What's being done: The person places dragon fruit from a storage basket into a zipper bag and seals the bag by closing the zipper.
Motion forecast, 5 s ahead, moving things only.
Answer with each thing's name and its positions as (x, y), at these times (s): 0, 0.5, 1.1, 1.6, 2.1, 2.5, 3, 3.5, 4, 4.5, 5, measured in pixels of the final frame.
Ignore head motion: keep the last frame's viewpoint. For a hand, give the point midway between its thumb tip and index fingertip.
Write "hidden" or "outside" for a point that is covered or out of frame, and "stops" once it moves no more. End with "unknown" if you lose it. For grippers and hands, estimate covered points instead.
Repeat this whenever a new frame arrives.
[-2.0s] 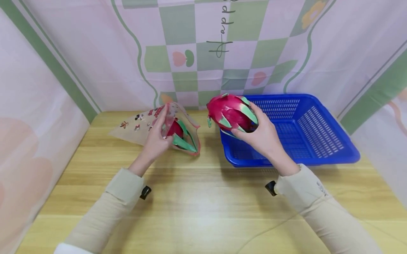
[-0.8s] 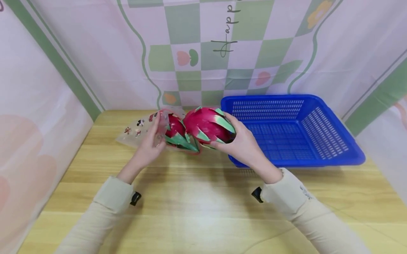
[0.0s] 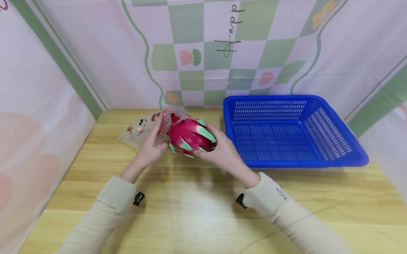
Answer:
clear cartoon-print zipper bag: (153, 128) (153, 125) (156, 123) (155, 120) (155, 120) (156, 121) (156, 120) (157, 121) (167, 121) (168, 125) (172, 126)
dragon fruit: (192, 136) (189, 138) (190, 136) (190, 131) (190, 133) (189, 131) (188, 134) (187, 129) (192, 119) (185, 124) (181, 123)
left hand: (173, 128) (173, 124) (184, 122) (188, 117) (188, 119) (188, 122) (187, 120) (186, 121) (187, 118) (185, 121) (181, 118)
right hand: (208, 137) (205, 139) (206, 137) (203, 134) (202, 139) (204, 134) (202, 139) (201, 135) (207, 126) (197, 131) (193, 135)

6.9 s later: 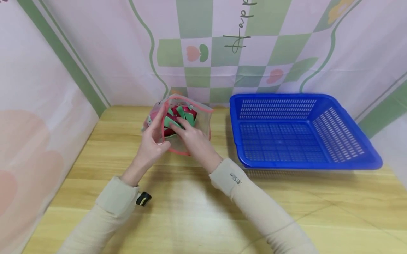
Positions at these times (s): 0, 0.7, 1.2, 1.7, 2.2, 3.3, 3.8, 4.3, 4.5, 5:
clear cartoon-print zipper bag: (178, 123) (177, 124) (177, 125) (179, 125) (180, 126) (184, 129) stops
left hand: (174, 124) (175, 129) (179, 130) (183, 129) (183, 128) (189, 133) (193, 136) (197, 138) (199, 139) (205, 144)
right hand: (185, 130) (185, 132) (187, 132) (190, 136) (204, 137) (217, 155) (220, 150) (213, 153) (213, 149) (215, 141)

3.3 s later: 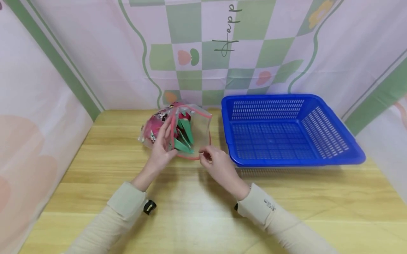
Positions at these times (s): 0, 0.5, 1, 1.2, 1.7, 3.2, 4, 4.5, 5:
left hand: (182, 133) (185, 136) (189, 138) (192, 139) (197, 144) (202, 149) stops
right hand: (209, 154) (213, 150) (206, 153) (206, 149) (207, 142) (213, 138) (207, 157) stops

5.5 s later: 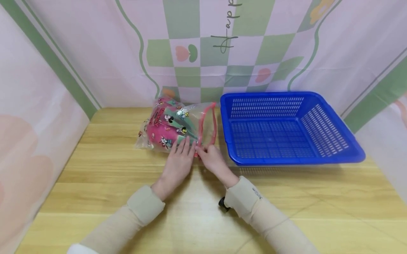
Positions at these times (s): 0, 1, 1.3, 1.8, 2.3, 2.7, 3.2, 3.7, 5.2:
right hand: (205, 152) (208, 140) (208, 138) (206, 140) (206, 140) (207, 138) (208, 134) (209, 136) (210, 129)

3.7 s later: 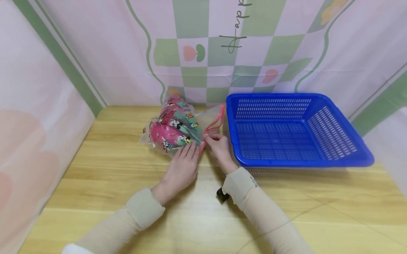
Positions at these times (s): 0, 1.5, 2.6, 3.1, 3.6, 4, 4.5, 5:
clear cartoon-print zipper bag: (182, 126) (179, 127) (178, 128) (177, 129) (176, 129) stops
left hand: (207, 154) (206, 145) (209, 141) (208, 142) (204, 145) unknown
right hand: (214, 136) (216, 129) (213, 131) (214, 131) (213, 128) (215, 125) (217, 120) (218, 113)

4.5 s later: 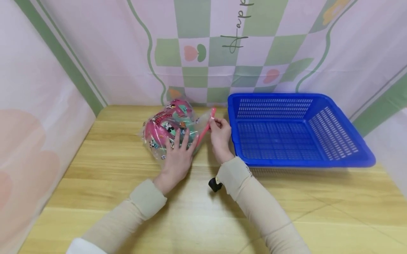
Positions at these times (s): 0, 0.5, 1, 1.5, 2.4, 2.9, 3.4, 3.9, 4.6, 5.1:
clear cartoon-print zipper bag: (177, 130) (177, 131) (177, 132) (178, 131) (181, 134) (180, 135) (181, 136) (185, 134) (185, 132) (175, 129)
dragon fruit: (162, 135) (162, 135) (162, 135) (162, 135) (162, 135) (166, 138) (168, 138) (175, 140) (178, 140) (171, 138)
dragon fruit: (179, 111) (179, 111) (179, 111) (179, 111) (179, 111) (180, 113) (178, 113) (174, 113) (173, 114) (163, 115)
left hand: (204, 146) (202, 146) (202, 148) (207, 147) (191, 134) (159, 115) (166, 118) (170, 124) (172, 124) (163, 125)
right hand: (219, 119) (220, 112) (220, 113) (228, 117) (222, 128) (205, 144) (204, 139) (212, 135) (211, 135) (206, 130)

